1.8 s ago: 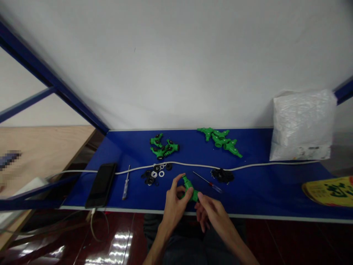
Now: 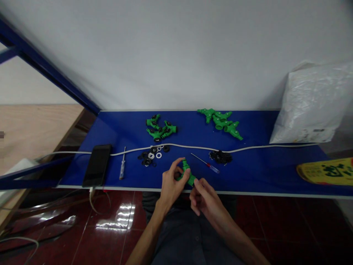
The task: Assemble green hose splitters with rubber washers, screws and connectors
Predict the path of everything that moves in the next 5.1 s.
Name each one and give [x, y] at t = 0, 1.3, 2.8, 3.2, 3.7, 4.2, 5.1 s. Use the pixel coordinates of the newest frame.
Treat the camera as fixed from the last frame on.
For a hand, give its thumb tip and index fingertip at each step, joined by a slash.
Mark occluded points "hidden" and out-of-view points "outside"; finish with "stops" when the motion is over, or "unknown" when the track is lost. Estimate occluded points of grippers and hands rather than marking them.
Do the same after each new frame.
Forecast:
green hose splitter: [187, 174] [186, 177] [148, 179] [148, 178] [146, 179] [166, 178] [182, 180]
white washer: hidden hidden hidden hidden hidden [173, 169] [191, 185]
left hand: [189, 169]/[184, 159] [185, 172]/[186, 167] [135, 178]/[146, 168] [132, 177]/[147, 166] [135, 176]/[147, 165] [161, 174]/[167, 168] [189, 182]/[190, 174]
right hand: [195, 179]/[195, 190] [190, 187]/[195, 186] [146, 147]/[149, 144] [165, 153]/[163, 154] [160, 155]/[162, 150] [177, 176]/[168, 170] [199, 198]/[191, 190]

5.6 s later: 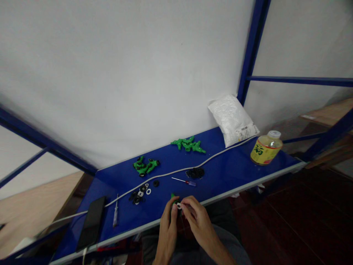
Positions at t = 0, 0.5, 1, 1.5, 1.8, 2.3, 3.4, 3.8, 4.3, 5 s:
green hose splitter: [175, 202] [176, 207] [178, 205] [177, 203] [173, 198] [168, 186] stops
white washer: [179, 206] [180, 209] [178, 209] [176, 209] [174, 205] [168, 195] [165, 196] [165, 196] hidden hidden
left hand: [174, 206]/[177, 200] [175, 207]/[179, 201] [175, 206]/[180, 201] [176, 208]/[181, 200] [173, 203]/[177, 194] [166, 192]/[172, 191] [165, 194]/[169, 192] [166, 193]/[170, 191] [167, 192]/[170, 192] [166, 195]/[170, 189]
right hand: [182, 205]/[179, 208] [182, 207]/[180, 211] [186, 213]/[175, 210] [180, 207]/[182, 202] [176, 203]/[175, 195] [167, 197]/[172, 185] [165, 200]/[167, 183] [165, 198]/[167, 185] [167, 199]/[168, 185] [168, 198]/[169, 182]

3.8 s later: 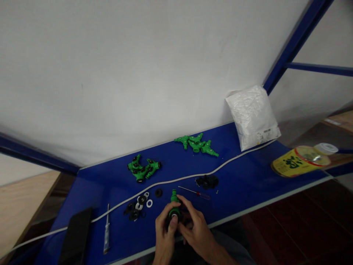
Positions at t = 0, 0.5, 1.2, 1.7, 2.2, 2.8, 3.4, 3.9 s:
green hose splitter: [174, 205] [175, 205] [175, 204] [175, 204] [183, 174] [177, 163] [165, 167] [161, 171]
black smartphone: [77, 236] [77, 236] [77, 236] [77, 236] [77, 236] [67, 244] [68, 246] [74, 236]
white washer: [174, 216] hidden hidden hidden [178, 176] hidden hidden hidden
left hand: [177, 214]/[179, 207] [177, 212]/[179, 208] [175, 215]/[180, 205] [175, 210]/[180, 203] [124, 230]/[128, 221] [84, 247]/[36, 260] [84, 252]/outside [88, 242]/[42, 249]
right hand: [175, 220]/[174, 197] [176, 219]/[175, 197] [178, 218]/[177, 195] [177, 217]/[178, 194] [180, 183]/[183, 165] [175, 168]/[176, 155] [167, 173]/[161, 159] [172, 179]/[170, 166]

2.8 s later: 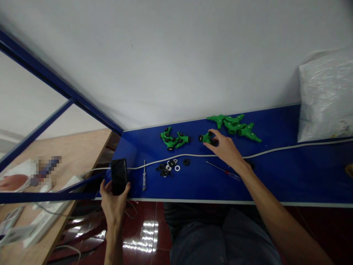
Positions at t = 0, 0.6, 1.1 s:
green hose splitter: [208, 138] [195, 140] [192, 142]
right hand: [205, 143]/[208, 131] [195, 146]/[191, 133] [204, 151]/[202, 139]

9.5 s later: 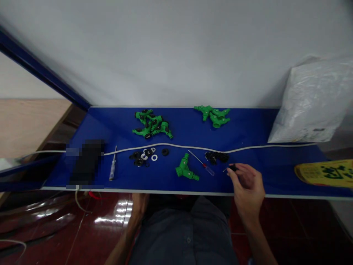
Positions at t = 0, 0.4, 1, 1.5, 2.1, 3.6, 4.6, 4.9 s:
green hose splitter: [185, 169] [185, 169] [183, 178] [181, 178] [180, 179] [183, 177] [182, 180] [180, 180]
black valve knob: [233, 168] [208, 175] [201, 180] [188, 177] hidden [188, 175] hidden hidden
small metal screw: [224, 171] [224, 171] [224, 171] [224, 171] [224, 171] hidden [188, 176] [188, 175]
left hand: [153, 186]/[150, 181] [173, 187]/[177, 180] [186, 181]/[186, 174] [185, 181]/[185, 174] [184, 181]/[185, 175] [187, 182]/[185, 171] [189, 178]/[189, 173] [189, 179]/[188, 174]
right hand: [229, 170]/[238, 164] [212, 179]/[210, 172] [207, 181]/[204, 178] [191, 182]/[187, 178] [187, 180]/[183, 176] [220, 173]/[220, 170] [187, 177]/[189, 177] [188, 175]/[189, 176]

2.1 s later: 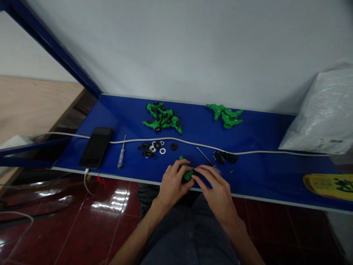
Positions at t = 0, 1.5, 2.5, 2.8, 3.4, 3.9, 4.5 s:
small metal screw: [231, 172] hidden [197, 172] [196, 171] [191, 159] [191, 164] [191, 170]
left hand: [191, 177]/[192, 171] [194, 178]/[193, 166] [197, 174]/[197, 169] [197, 175]/[197, 170] [195, 177]/[191, 157] [191, 177]/[191, 171] [192, 175]/[191, 170]
right hand: [196, 175]/[192, 171] [230, 173]/[228, 169] [198, 172]/[197, 173] [197, 170]/[197, 172] [202, 173]/[201, 169] [193, 155]/[190, 157] [195, 172]/[193, 172]

